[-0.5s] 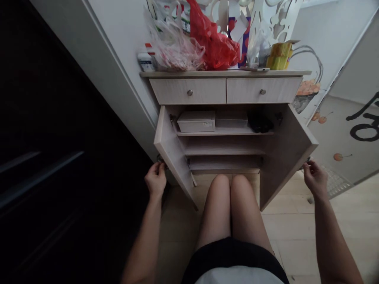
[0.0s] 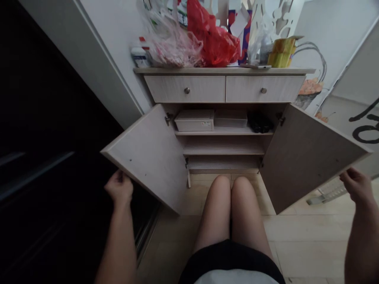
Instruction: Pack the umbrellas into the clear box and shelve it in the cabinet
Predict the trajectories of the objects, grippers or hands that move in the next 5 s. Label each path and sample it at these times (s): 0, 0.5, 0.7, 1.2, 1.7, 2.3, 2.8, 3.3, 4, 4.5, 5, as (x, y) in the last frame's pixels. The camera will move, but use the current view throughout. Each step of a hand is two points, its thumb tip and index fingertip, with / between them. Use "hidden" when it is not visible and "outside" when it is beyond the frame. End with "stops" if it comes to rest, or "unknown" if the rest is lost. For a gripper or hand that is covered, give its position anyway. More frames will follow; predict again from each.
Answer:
light wood cabinet door: (154, 162) (142, 151) stops
clear plastic box: (230, 119) (230, 119) (230, 119) (232, 119) (234, 121) (232, 160) (231, 165) stops
navy patterned folded umbrella: (253, 122) (253, 122) (253, 122) (253, 122) (253, 122) (253, 122) (253, 122) (253, 122) (251, 124) (230, 151) (228, 159)
left hand: (127, 172)/(127, 171) (122, 169)/(123, 163) (190, 138)/(191, 137) (220, 118)/(221, 120) (220, 121)/(222, 123) (214, 170)/(216, 172) (210, 163)/(215, 159) (209, 162)/(209, 159) stops
right hand: (334, 169)/(338, 172) (336, 158)/(336, 154) (279, 135)/(277, 135) (244, 121)/(243, 121) (249, 122)/(249, 124) (254, 171)/(254, 172) (250, 172)/(250, 171) (250, 127)/(255, 126) (254, 130)/(256, 125) (245, 152)/(240, 147) (243, 161)/(238, 156)

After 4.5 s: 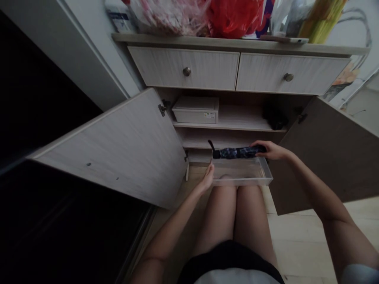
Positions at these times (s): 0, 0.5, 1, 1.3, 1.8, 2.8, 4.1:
navy patterned folded umbrella: (238, 152) (234, 159) (236, 158) (238, 157) (238, 157) hidden (239, 153)
dark folded umbrella: (272, 118) (272, 118) (272, 118) (272, 118) (270, 116) (238, 163) (238, 163)
right hand: (256, 155)/(250, 147) (251, 162)/(246, 156) (255, 135)/(258, 133) (271, 123)/(276, 120) (271, 125)/(276, 124) (256, 165)/(251, 160) (274, 124)/(278, 118)

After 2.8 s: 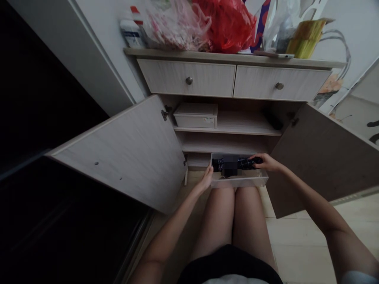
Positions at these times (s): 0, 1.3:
right hand: (253, 166)/(248, 161) (269, 128)/(273, 123)

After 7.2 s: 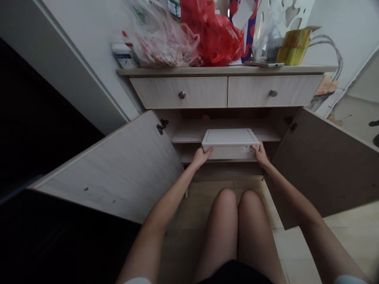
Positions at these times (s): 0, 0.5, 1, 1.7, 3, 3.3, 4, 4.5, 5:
light wood cabinet door: (129, 168) (129, 168) (129, 168) (129, 168) (129, 168) (129, 168) (131, 169) (158, 172) (185, 156)
light wood cabinet door: (326, 166) (326, 166) (326, 166) (326, 166) (326, 166) (326, 166) (312, 164) (303, 164) (272, 148)
white box case: (230, 144) (229, 134) (230, 131) (227, 126) (227, 122) stops
left hand: (214, 148)/(210, 147) (214, 139)/(210, 140) (214, 138)/(209, 133) (213, 129)/(216, 124) (213, 125)/(217, 118) (210, 128)/(209, 119) (107, 191)/(120, 181) (136, 198)/(137, 197) (198, 169)/(197, 169)
right hand: (252, 145)/(253, 141) (250, 136)/(248, 132) (246, 138)/(250, 131) (242, 128)/(239, 126) (237, 126)/(238, 117) (246, 128)/(246, 122) unknown

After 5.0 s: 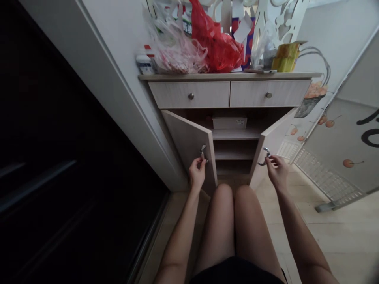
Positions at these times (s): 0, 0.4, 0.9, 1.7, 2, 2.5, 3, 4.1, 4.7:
light wood cabinet door: (192, 150) (200, 145) (200, 142) (199, 140) (199, 139) (200, 140) (200, 140) (199, 141) (193, 148)
light wood cabinet door: (269, 144) (261, 143) (260, 141) (259, 139) (258, 139) (259, 139) (259, 139) (260, 140) (267, 144)
left hand: (204, 160)/(203, 160) (221, 145)/(220, 146) (224, 139)/(224, 139) (225, 134)/(225, 135) (225, 134)/(225, 134) (221, 132)/(218, 128) (213, 142)/(216, 135) (223, 133)/(224, 132) (203, 157)/(203, 156)
right hand: (267, 158)/(267, 159) (241, 139)/(242, 142) (236, 132)/(237, 135) (233, 128)/(234, 131) (233, 128)/(234, 130) (234, 129)/(239, 124) (245, 143)/(242, 130) (235, 129)/(235, 130) (257, 150)/(257, 150)

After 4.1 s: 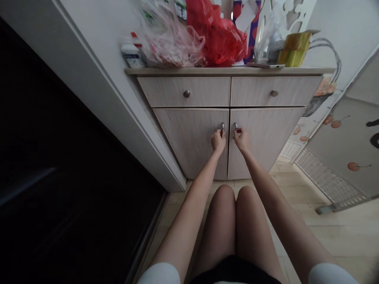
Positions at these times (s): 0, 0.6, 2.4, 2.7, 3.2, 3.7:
light wood cabinet door: (197, 143) (189, 152) (135, 165) stops
light wood cabinet door: (262, 142) (270, 147) (320, 165) stops
white box case: hidden (230, 123) (230, 123) (231, 120) (230, 122) (213, 126)
left hand: (223, 134)/(224, 134) (200, 164)/(200, 162) (187, 158)/(186, 152) (224, 125)/(225, 120) (219, 127)/(219, 119) (202, 131)/(203, 125)
right hand: (235, 130)/(235, 131) (260, 156)/(260, 155) (306, 162)/(307, 152) (253, 123)/(252, 123) (243, 122)/(242, 121) (230, 128)/(231, 126)

